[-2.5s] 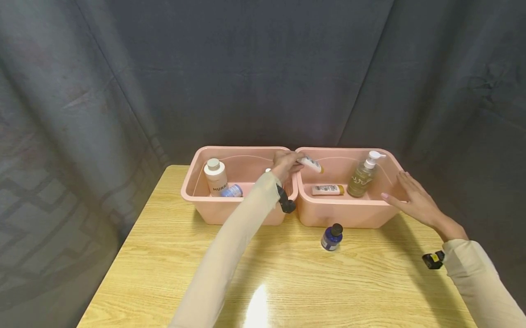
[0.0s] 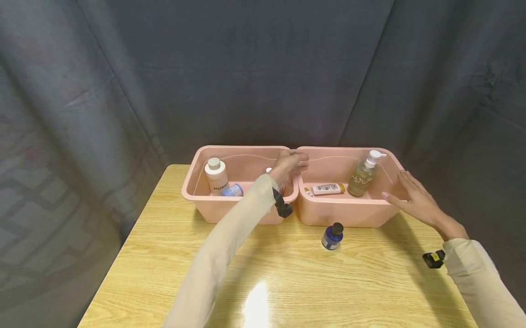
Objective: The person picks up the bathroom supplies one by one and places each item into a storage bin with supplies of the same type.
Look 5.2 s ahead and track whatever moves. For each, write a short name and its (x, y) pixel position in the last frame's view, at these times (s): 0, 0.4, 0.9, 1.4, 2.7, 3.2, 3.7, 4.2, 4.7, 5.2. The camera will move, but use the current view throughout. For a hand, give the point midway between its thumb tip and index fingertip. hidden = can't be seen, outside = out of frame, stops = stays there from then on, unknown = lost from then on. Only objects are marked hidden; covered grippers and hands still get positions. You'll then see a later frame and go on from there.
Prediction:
left hand: (312, 156) (316, 159) (319, 166) (321, 169) (330, 184) (337, 196) (343, 212) (347, 223) (348, 225) (348, 229)

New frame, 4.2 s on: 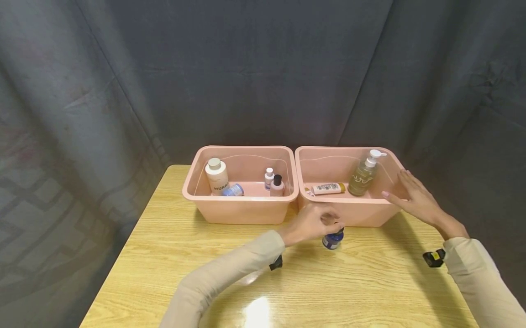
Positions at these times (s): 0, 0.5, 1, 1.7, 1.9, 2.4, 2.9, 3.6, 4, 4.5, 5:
blue bottle with black cap: (333, 239) (333, 239) (333, 238) (333, 238) (333, 238) (334, 238) (336, 238) (338, 237) (343, 235) (348, 231) (352, 226)
left hand: (347, 223) (348, 224) (348, 228) (347, 232) (347, 232) (346, 234) (347, 236) (350, 233) (356, 228) (360, 222) (363, 214)

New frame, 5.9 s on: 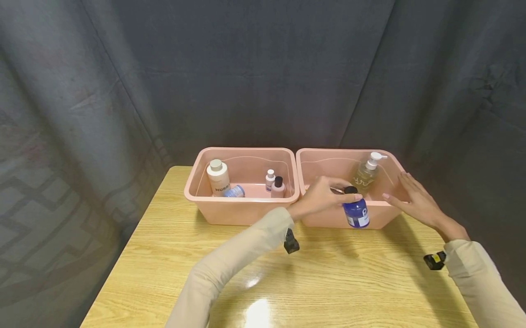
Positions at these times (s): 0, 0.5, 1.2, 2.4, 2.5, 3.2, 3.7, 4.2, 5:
blue bottle with black cap: (355, 210) (352, 199) (342, 181) (323, 167) (322, 166) (315, 166) (314, 184) stops
left hand: (364, 195) (357, 184) (343, 166) (319, 154) (317, 154) (313, 154) stops

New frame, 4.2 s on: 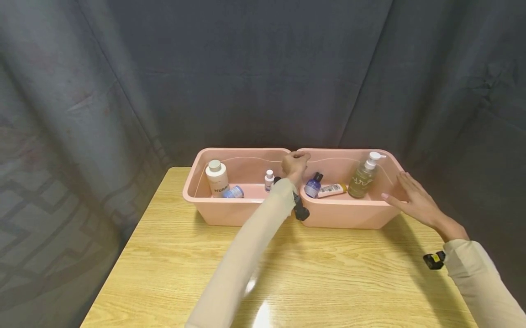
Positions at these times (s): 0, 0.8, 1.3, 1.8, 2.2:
left hand: (311, 155) (312, 152) (310, 152) (300, 150) (287, 149)
right hand: (399, 184) (399, 184) (400, 182) (397, 176) (393, 174)

